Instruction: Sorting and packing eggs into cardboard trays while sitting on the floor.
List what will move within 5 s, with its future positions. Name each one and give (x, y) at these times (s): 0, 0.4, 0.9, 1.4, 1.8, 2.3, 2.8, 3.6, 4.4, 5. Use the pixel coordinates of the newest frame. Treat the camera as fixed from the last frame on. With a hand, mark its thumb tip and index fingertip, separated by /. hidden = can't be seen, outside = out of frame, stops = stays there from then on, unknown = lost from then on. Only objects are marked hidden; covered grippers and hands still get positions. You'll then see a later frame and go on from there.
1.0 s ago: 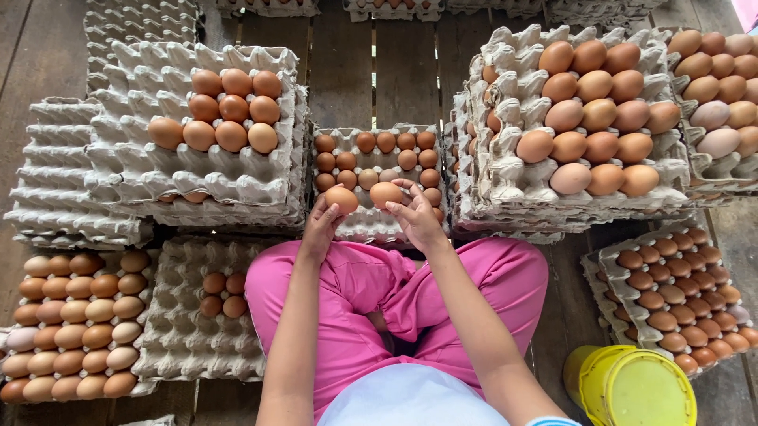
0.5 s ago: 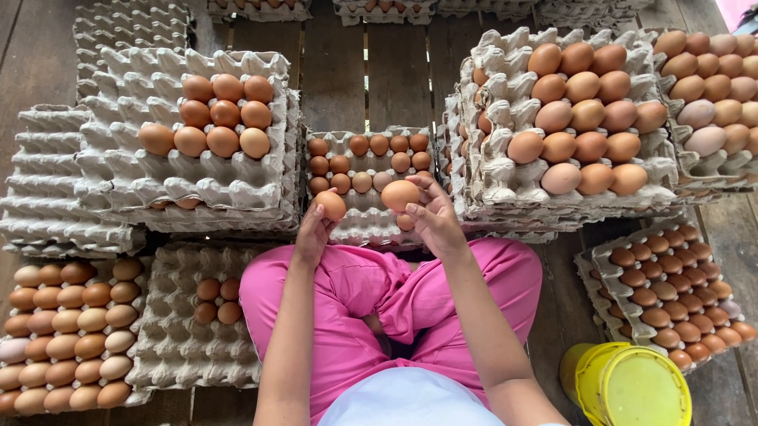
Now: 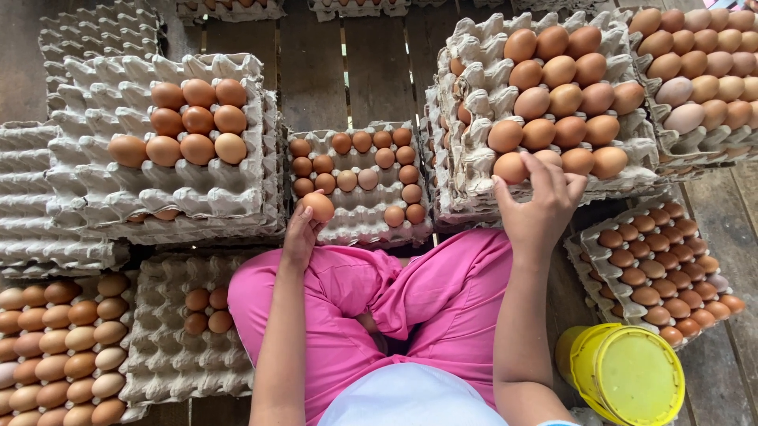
brown egg: (316, 207) (316, 209) (330, 216) (392, 185) (505, 102) (496, 100) (490, 102) stops
pale brown egg: (385, 157) (385, 157) (385, 157) (385, 157) (385, 157) (385, 157) (384, 172) (382, 195) (415, 179) (487, 72)
left hand: (309, 204)/(316, 191) (310, 206)/(316, 192) (317, 210)/(330, 199) (346, 220)/(328, 205) (323, 221)/(309, 209) (326, 207)/(298, 204) (317, 201)/(293, 205) (283, 195)/(315, 202) (287, 197)/(319, 200) (285, 201)/(319, 200)
right hand: (493, 178)/(521, 151) (494, 177)/(521, 153) (350, 218)/(348, 200) (379, 193)/(393, 174) (489, 110)/(514, 92) (468, 103)/(493, 77) (378, 161)/(374, 150) (380, 184)/(379, 182) (412, 191)/(424, 156) (477, 84)/(496, 58)

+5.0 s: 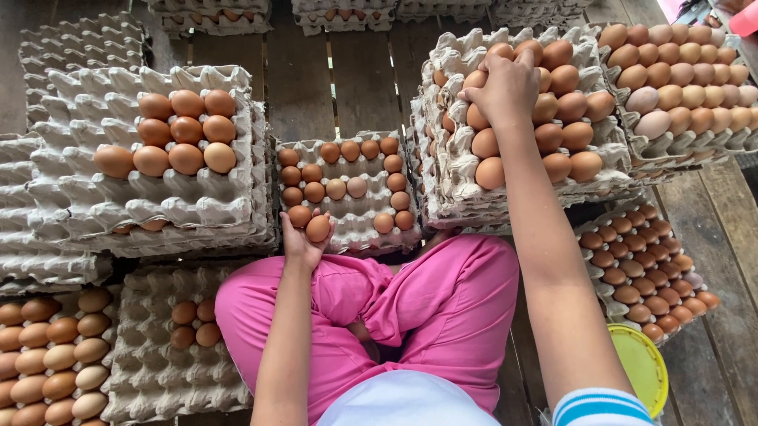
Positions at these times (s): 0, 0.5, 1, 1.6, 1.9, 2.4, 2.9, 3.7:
brown egg: (317, 228) (321, 219) (340, 222) (425, 118) (469, 53) (470, 60) stops
darker brown egg: (298, 217) (297, 213) (314, 214) (316, 221) (314, 217) stops
brown egg: (506, 82) (506, 82) (506, 82) (506, 82) (506, 82) (506, 82) (509, 68) (495, 58)
left hand: (279, 211)/(312, 209) (276, 209)/(303, 206) (294, 203)/(321, 199) (302, 214)/(306, 206) stops
right hand: (467, 94)/(484, 70) (339, 214)/(342, 197) (348, 210)/(349, 218) (414, 124)/(427, 100) (473, 59)/(478, 33) (516, 61)/(520, 55) (510, 77)/(523, 51) (502, 56)/(497, 55)

